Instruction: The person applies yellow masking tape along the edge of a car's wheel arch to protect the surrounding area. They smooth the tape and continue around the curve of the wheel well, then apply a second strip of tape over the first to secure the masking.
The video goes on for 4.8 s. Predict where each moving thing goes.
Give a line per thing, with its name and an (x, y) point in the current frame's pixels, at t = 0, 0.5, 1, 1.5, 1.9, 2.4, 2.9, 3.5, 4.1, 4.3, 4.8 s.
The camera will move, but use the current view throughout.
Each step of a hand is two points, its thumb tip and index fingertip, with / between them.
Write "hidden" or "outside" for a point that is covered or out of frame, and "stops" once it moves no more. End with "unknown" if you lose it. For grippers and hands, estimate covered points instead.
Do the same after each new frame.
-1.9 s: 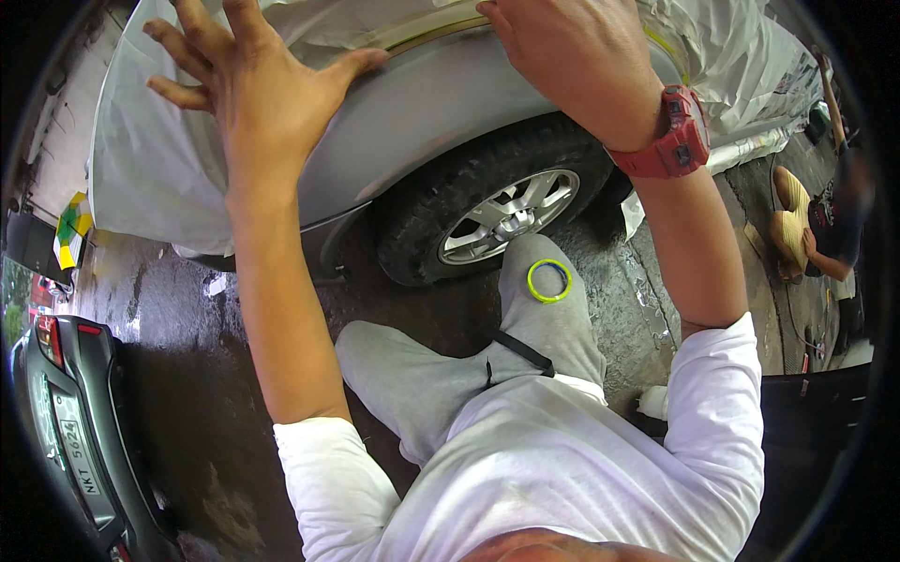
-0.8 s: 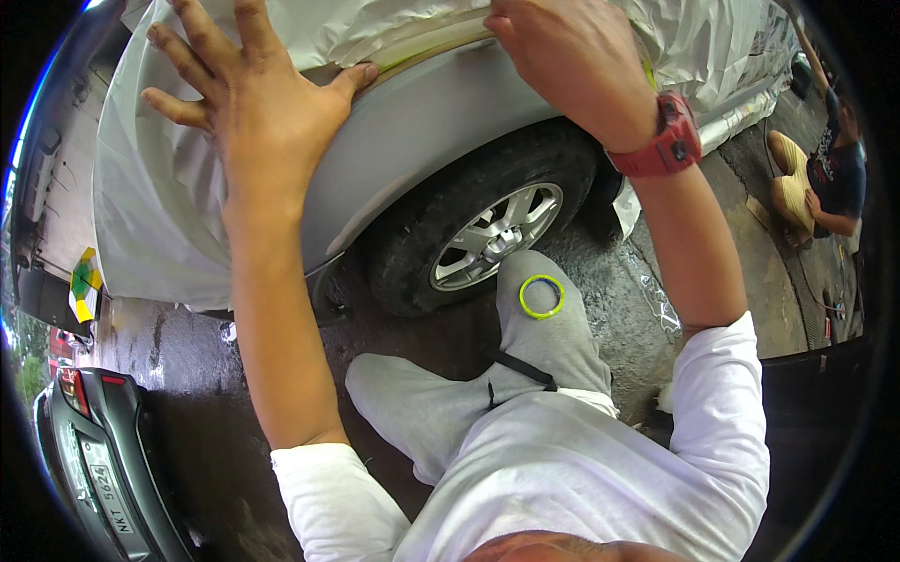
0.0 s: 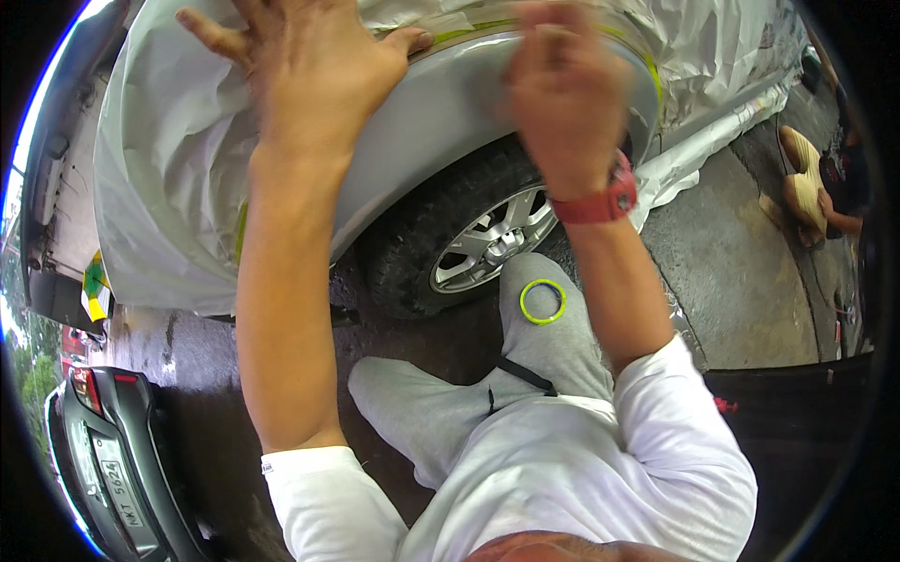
white masking tape roll: hidden (622, 158) (527, 186) (371, 302) (364, 343) (441, 364) (322, 242) (279, 120) (272, 124) (276, 124) (268, 88)
long strip of white masking tape: hidden hidden hidden hidden hidden (277, 350) (274, 317) (250, 220) (240, 224) (241, 222) (239, 208)
left hand: (364, 28)/outside (385, 55)/outside (263, 180)/(142, 205) (366, 314)/(355, 294) (343, 327)/(340, 325) (222, 349)/(220, 353) (240, 333)/(227, 329) (249, 257)/(246, 264) (257, 224)/(168, 254) (259, 222)/(161, 246) (250, 209)/(148, 223)
right hand: (522, 21)/(535, 19) (657, 153)/(647, 143) (540, 175)/(532, 123) (402, 338)/(346, 256) (383, 369)/(341, 314) (434, 401)/(432, 395) (326, 305)/(328, 296) (253, 204)/(258, 187) (251, 207)/(257, 190) (252, 209)/(262, 190) (246, 175)/(238, 160)

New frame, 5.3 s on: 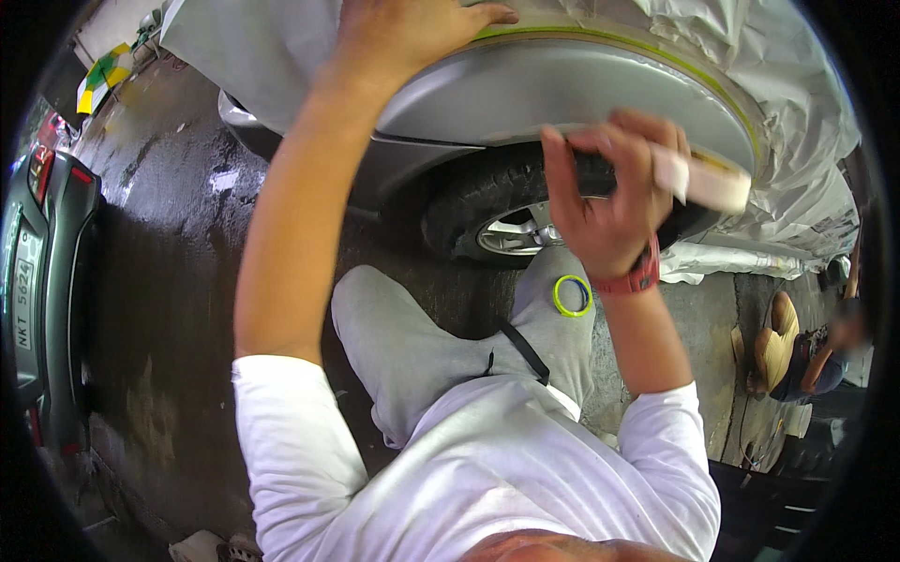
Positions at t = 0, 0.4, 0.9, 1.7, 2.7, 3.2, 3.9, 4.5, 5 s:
white masking tape roll: (699, 178) (656, 270) (581, 253) (515, 272) (549, 277) (553, 277) (605, 303) (507, 300) (538, 295)
short strip of white masking tape: hidden hidden hidden (442, 221) (345, 116) hidden hidden hidden hidden
left hand: (488, 9)/outside (385, 85)/outside (394, 122)/(299, 87) (414, 214)/(405, 212) (351, 104)/(341, 116) (343, 107)/(337, 103) (327, 127)/(315, 86) (496, 293)/(490, 289) (326, 133)/(320, 140)
right hand: (554, 136)/(582, 137) (580, 253)/(596, 256) (565, 275)/(590, 237) (493, 307)/(495, 296) (546, 292)/(541, 292) (542, 296)/(540, 293) (591, 319)/(619, 283) (507, 318)/(505, 279) (525, 319)/(528, 315)

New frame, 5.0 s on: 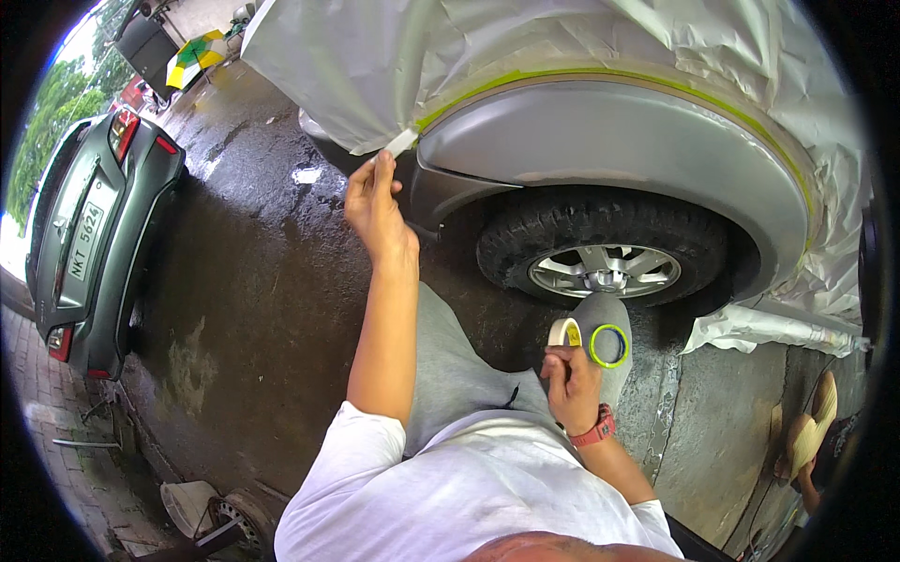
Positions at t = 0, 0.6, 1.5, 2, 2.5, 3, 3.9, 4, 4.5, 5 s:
white masking tape roll: (565, 337) (587, 340) (630, 378) (626, 360) (618, 361) (682, 375) (706, 346) (695, 352) (697, 391) (624, 483)
yellow-green thin tape roll: (607, 346) (607, 346) (607, 346) (607, 346) (608, 343) (692, 366) (714, 333) (700, 344) (711, 379) (642, 472)
short strip of white masking tape: (399, 143) (408, 122) hidden hidden hidden hidden hidden hidden hidden hidden
left hand: (385, 157)/(381, 162) (405, 116)/(404, 129) (440, 136)/(422, 103) (413, 130)/(398, 96) (389, 143)/(371, 100) (577, 251)/(567, 206) (638, 364)/(651, 343) (653, 367)/(666, 346) (658, 385)/(668, 371) (578, 398)/(586, 372)
right hand: (548, 358)/(552, 355) (579, 350)/(576, 354) (589, 397)/(602, 375) (591, 367)/(599, 361) (586, 368)/(594, 361) (687, 361)/(688, 362) (711, 326)/(720, 335) (696, 342)/(706, 349) (700, 379)/(706, 388) (623, 475)/(635, 479)

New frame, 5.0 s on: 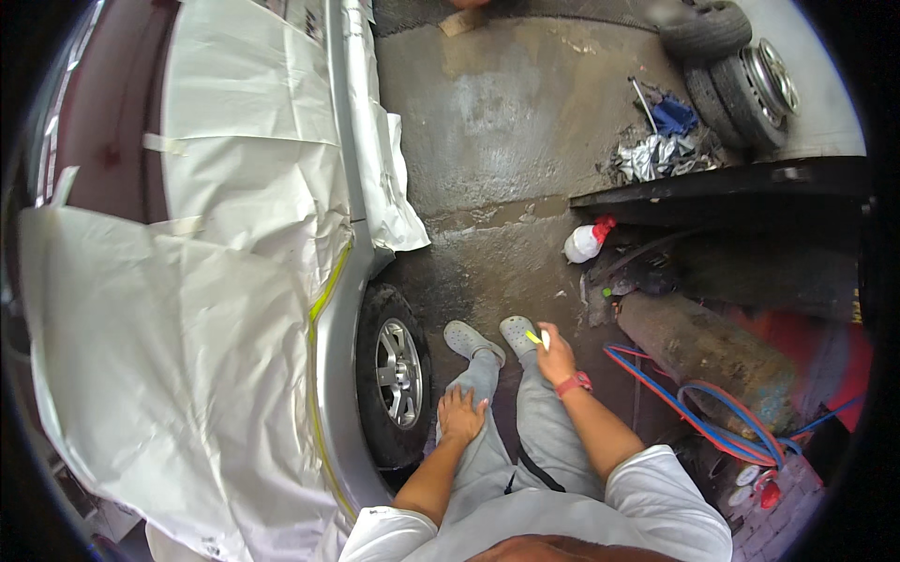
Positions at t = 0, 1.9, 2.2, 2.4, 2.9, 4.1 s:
white masking tape roll: (546, 339) hidden (566, 118) (537, 135) (297, 313) (141, 495)
yellow-green thin tape roll: (534, 337) (586, 222) (570, 131) (541, 154) (297, 361) (148, 501)
curved sheet of masking paper: hidden (199, 535) (199, 535) (199, 535) (191, 524) outside
right hand: (538, 344)/(542, 324) (586, 229)/(580, 208) (566, 134)/(555, 119) (536, 114)/(521, 101) (321, 329)/(276, 294) (172, 503)/(171, 508)

